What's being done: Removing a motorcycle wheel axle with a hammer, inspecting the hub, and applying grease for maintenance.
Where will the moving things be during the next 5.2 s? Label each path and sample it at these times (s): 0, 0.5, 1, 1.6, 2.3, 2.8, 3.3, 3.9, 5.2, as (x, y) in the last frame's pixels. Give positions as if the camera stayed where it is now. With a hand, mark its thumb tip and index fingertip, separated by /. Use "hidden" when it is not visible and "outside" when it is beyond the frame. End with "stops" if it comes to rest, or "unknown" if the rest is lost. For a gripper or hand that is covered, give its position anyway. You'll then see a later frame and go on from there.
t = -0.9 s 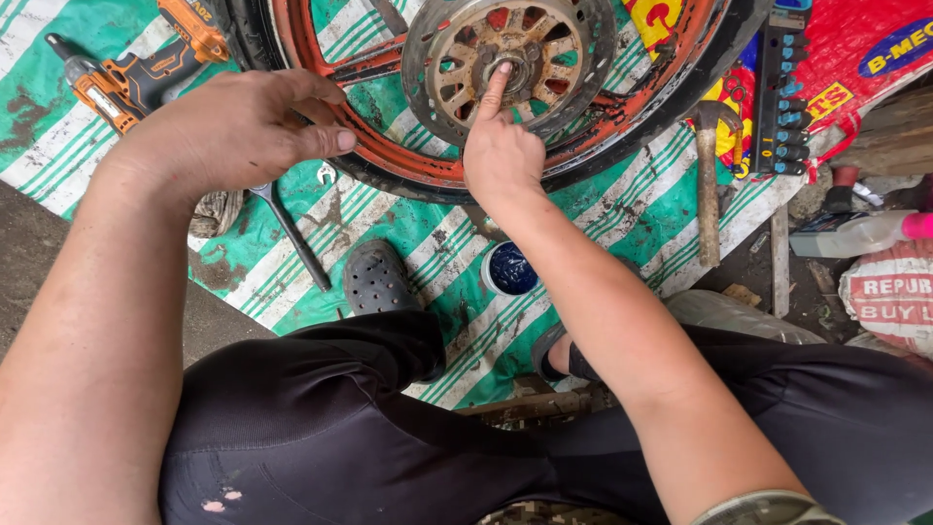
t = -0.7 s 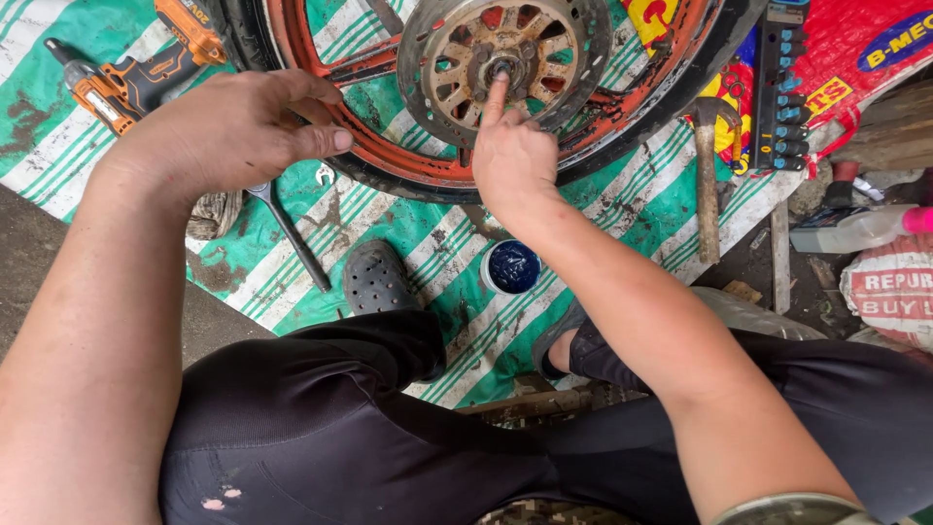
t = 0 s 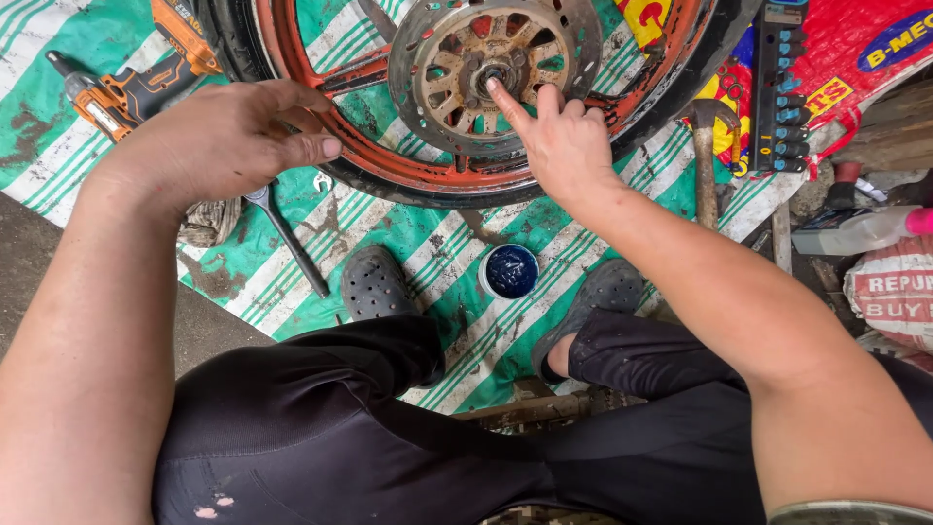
left hand: (337, 151)/(330, 117) (339, 151)/(331, 116) (337, 151)/(331, 115) (334, 146)/(331, 109) (338, 144)/(333, 111) (341, 139)/(332, 104) (332, 144)/(328, 109) (318, 145)/(317, 119) (338, 138)/(326, 105)
right hand: (544, 121)/(492, 79) (546, 111)/(493, 71) (492, 164)/(504, 76) (507, 150)/(505, 68) (435, 85)/(471, 76) (457, 141)/(512, 77) (461, 145)/(497, 65) (533, 157)/(506, 103) (523, 282)/(512, 272)

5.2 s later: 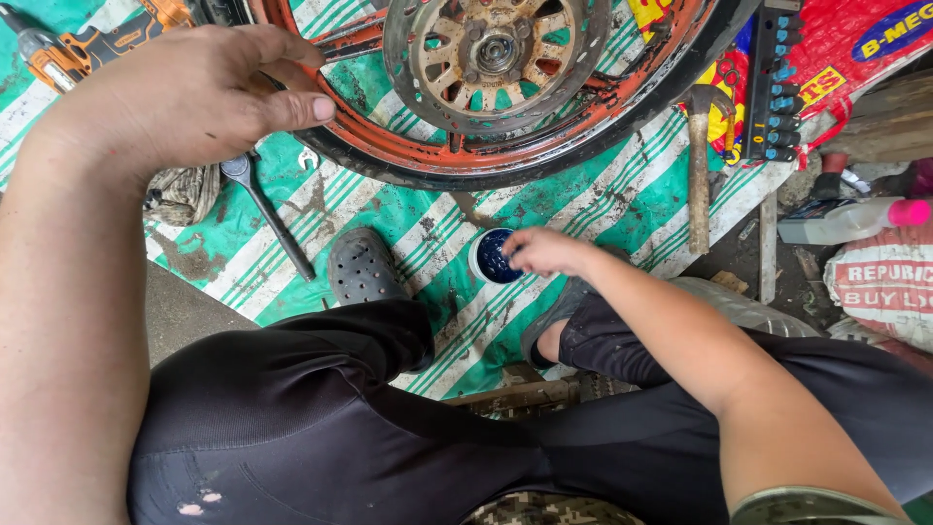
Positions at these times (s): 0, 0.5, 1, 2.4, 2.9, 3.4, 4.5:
right hand: (514, 267)/(503, 257) (499, 140)/(507, 60) (493, 127)/(510, 43) (486, 132)/(503, 37) (524, 104)/(491, 49) (547, 99)/(513, 51) (515, 130)/(507, 43)

